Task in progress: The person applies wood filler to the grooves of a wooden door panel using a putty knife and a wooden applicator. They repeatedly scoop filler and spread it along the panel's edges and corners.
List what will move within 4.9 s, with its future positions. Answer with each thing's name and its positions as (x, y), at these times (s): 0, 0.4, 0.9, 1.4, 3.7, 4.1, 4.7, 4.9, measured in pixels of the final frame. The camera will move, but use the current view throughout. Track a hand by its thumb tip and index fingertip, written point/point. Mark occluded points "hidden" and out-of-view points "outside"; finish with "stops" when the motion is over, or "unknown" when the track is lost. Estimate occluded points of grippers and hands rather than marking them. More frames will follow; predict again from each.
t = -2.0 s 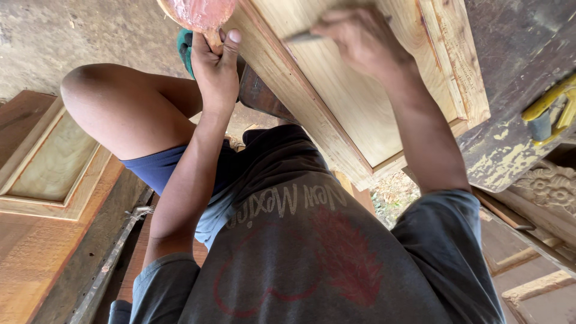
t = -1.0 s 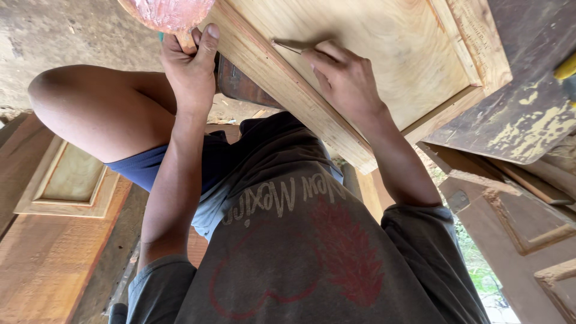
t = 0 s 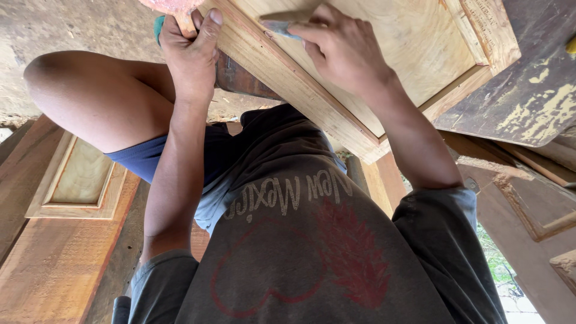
round wooden paddle with pink filler: (175, 5) (182, 12) (188, 18) (186, 24) (169, 12) outside outside outside
narrow putty knife: (288, 31) (310, 60) (292, 45) (277, 31) hidden outside (322, 37) (293, 23)
left hand: (215, 14)/(200, 33) (215, 13)/(199, 31) (218, 12)/(203, 33) (218, 13)/(193, 41) (201, 18)/(188, 41) (195, 36)/(183, 50) (227, 49)/(230, 43) (244, 63)/(242, 52)
right hand: (314, 38)/(299, 32) (330, 70)/(316, 65) (316, 58)/(301, 52) (315, 41)/(290, 34) outside outside (344, 55)/(339, 37) (314, 49)/(306, 27)

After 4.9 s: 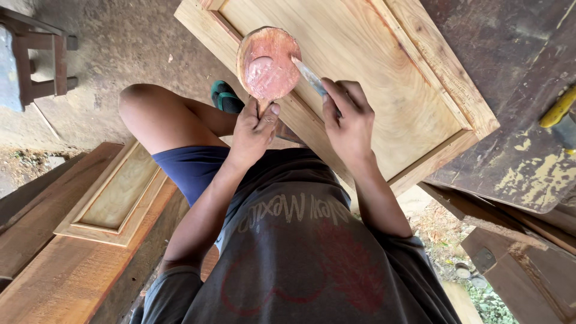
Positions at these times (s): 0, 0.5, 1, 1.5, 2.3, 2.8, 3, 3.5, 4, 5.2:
round wooden paddle with pink filler: (268, 65) (278, 68) (282, 69) (260, 35) (286, 66) (265, 94) (261, 97) (259, 106) (260, 108) hidden
narrow putty knife: (315, 83) (294, 108) (293, 90) (356, 71) (342, 122) (324, 113) (323, 115) (332, 108) (347, 126) hidden
light wooden door panel: (337, 63) (337, 63) (337, 63) (337, 63) (337, 63) (337, 63) (337, 63) (337, 63) (337, 63) (355, 56)
left hand: (278, 107)/(277, 100) (289, 116)/(286, 108) (290, 116)/(286, 110) (259, 65)/(251, 63) (286, 81)/(272, 87) (281, 108)/(272, 107) (276, 108)/(270, 108) (274, 109)/(268, 112) (275, 108)/(266, 111) unknown
right hand: (328, 101)/(324, 85) (317, 117)/(306, 99) (320, 114)/(306, 94) (360, 84)/(362, 76) (345, 133)/(338, 126) (338, 122)/(331, 114) (337, 121)/(329, 113) (342, 114)/(333, 112) (351, 129)/(346, 127) (452, 126)/(465, 124)

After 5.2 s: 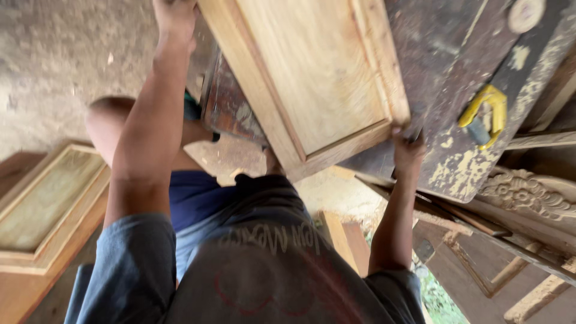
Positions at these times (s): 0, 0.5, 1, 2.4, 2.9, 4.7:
narrow putty knife: hidden (392, 143) (314, 82) (275, 86) (266, 73) (256, 43)
light wooden door panel: (306, 54) (301, 59) (294, 61) stops
right hand: (395, 125)/(405, 124) (379, 138)/(383, 146) (319, 94)/(314, 76) (290, 91)/(279, 80) (284, 83)/(277, 79) (271, 52)/(262, 48)

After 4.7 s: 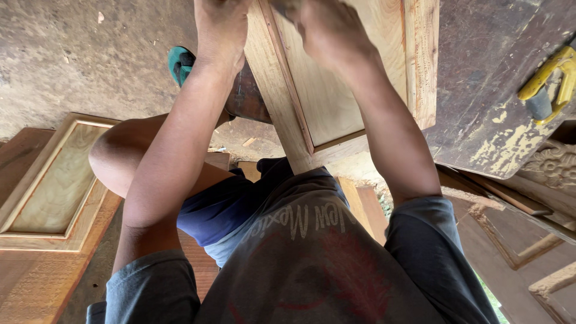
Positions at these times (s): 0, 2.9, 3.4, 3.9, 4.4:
narrow putty knife: (286, 9) outside (304, 17) (289, 18) (295, 31)
left hand: outside outside/(231, 1) outside outside outside
right hand: (306, 20)/(293, 15) (322, 5)/(311, 2) (317, 34)/(306, 17) (309, 32)/(301, 29) (310, 36)/(303, 33)

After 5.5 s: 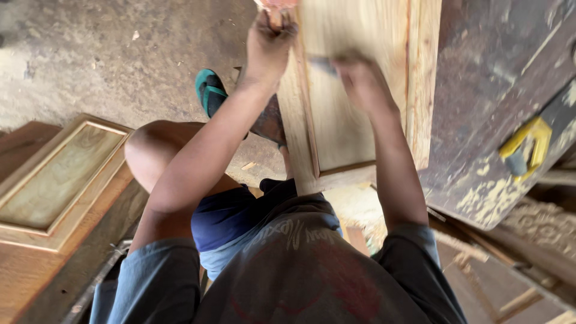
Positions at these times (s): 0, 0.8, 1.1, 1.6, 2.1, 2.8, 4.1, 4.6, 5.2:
round wooden paddle with pink filler: (275, 5) outside outside outside outside outside outside outside outside
narrow putty knife: (326, 66) (352, 97) (361, 81) (361, 87) (359, 84) (355, 84) hidden hidden (389, 100)
left hand: (292, 27)/(290, 22) outside outside outside outside outside outside outside outside
right hand: (343, 69)/(331, 61) (344, 101)/(348, 98) (351, 86)/(352, 92) (349, 88)/(354, 98) (346, 86)/(350, 90) (337, 86)/(343, 89) unknown

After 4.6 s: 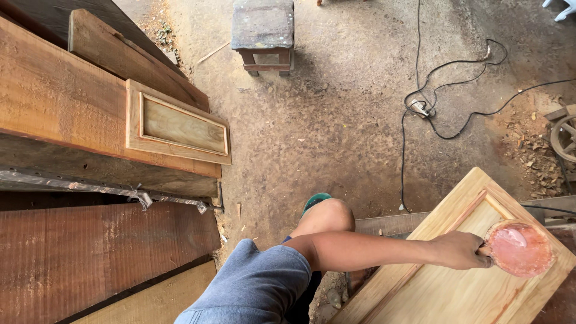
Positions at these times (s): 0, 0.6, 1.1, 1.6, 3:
round wooden paddle with pink filler: (519, 248) (505, 258) (515, 278) (516, 318) (426, 236)
narrow putty knife: hidden outside outside outside (407, 306)
left hand: (492, 266)/(477, 259) (474, 272)/(467, 262) (480, 288)/(468, 280) (481, 319)/(475, 305) (431, 250)/(429, 246)

